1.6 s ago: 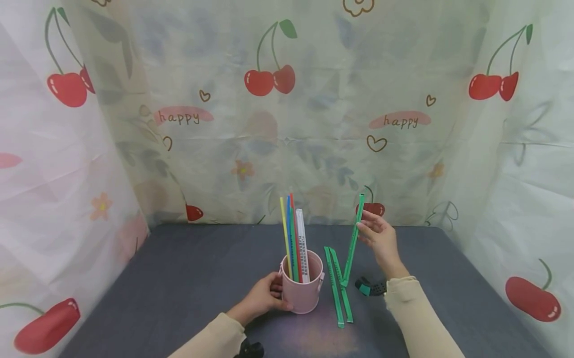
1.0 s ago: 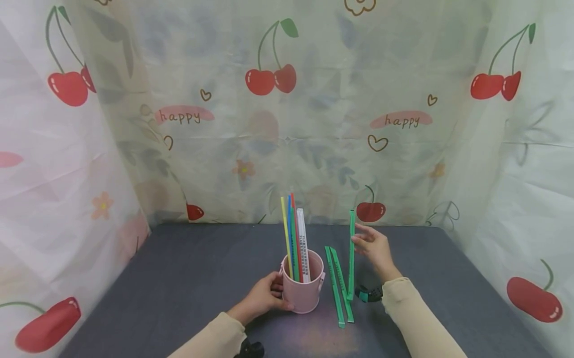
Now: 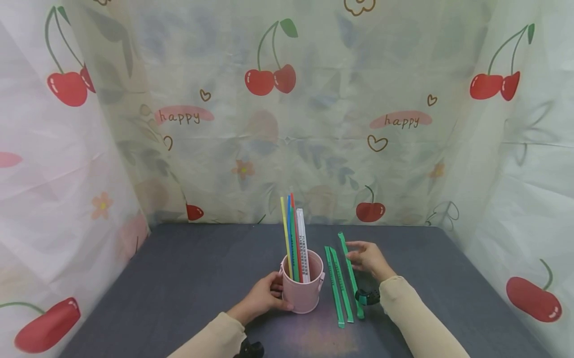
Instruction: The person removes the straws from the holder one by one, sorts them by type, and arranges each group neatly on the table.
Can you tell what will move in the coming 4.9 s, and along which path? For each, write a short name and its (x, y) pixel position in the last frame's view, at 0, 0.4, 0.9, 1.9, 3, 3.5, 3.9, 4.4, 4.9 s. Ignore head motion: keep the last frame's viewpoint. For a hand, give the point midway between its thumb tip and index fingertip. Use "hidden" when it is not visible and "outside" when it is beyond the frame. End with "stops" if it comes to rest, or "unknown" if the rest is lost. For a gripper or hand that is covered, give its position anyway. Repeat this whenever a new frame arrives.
right hand: (345, 248) (343, 253) (343, 257) stops

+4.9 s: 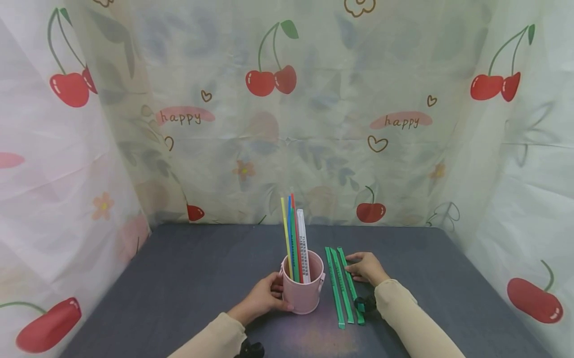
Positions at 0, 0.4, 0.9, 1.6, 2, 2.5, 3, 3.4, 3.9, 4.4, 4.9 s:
right hand: (344, 261) (344, 261) (344, 262) (345, 261) (345, 258) (333, 238) (316, 226) (305, 228) (296, 235) (294, 238) (293, 241)

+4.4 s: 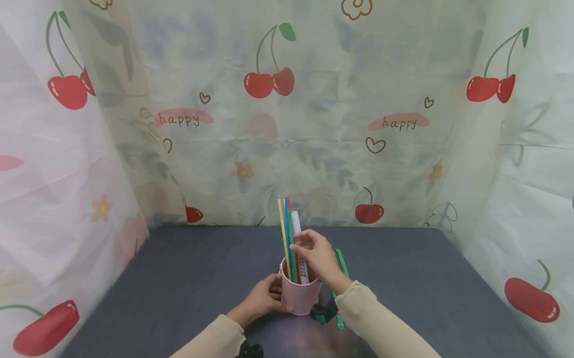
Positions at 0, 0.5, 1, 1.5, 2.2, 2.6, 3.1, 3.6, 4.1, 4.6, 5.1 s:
green wrapped straw: (291, 250) (291, 250) (291, 250) (295, 251) (302, 249) (307, 246) (314, 239) (325, 233) (341, 222) (365, 221) (370, 239)
right hand: (293, 239) (292, 242) (292, 242) (295, 240) (302, 237) (307, 233) (316, 227) (329, 217) (348, 208) (368, 207) (373, 218)

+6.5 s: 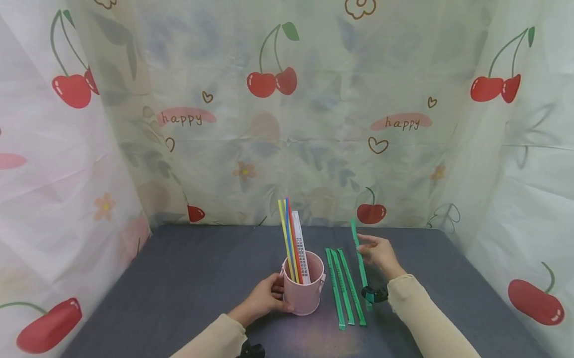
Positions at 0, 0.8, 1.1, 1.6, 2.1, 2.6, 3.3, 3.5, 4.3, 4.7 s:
green wrapped straw: (361, 265) (358, 280) (358, 283) stops
right hand: (355, 240) (351, 256) (351, 258) (352, 261) stops

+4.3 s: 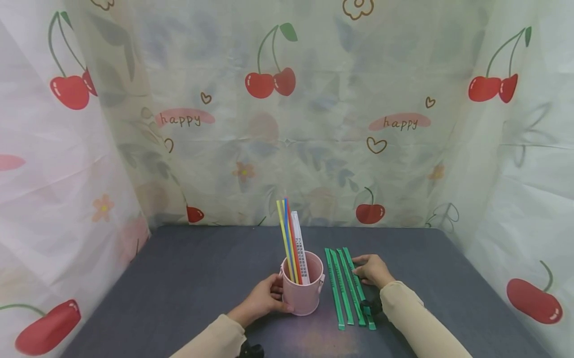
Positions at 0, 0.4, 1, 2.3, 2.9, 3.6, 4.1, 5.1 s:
right hand: (351, 263) (351, 263) (352, 263) (353, 263) (352, 257) (337, 236) (321, 234) (304, 240)

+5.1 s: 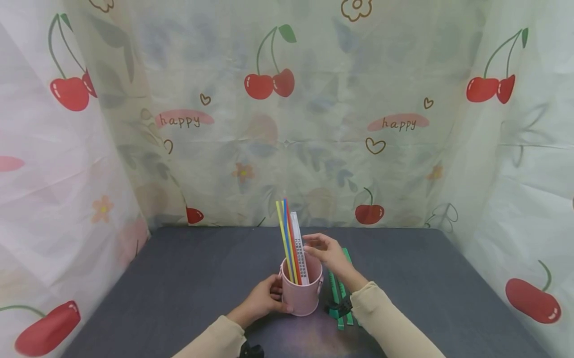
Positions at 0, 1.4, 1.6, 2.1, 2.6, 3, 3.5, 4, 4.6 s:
white wrapped straw: (300, 252) (302, 252) (302, 252) (303, 251) (305, 249) (308, 247) (311, 243) (315, 239) (319, 234)
right hand: (303, 240) (300, 245) (300, 245) (302, 244) (305, 241) (306, 239) (308, 236) (312, 230) (318, 223)

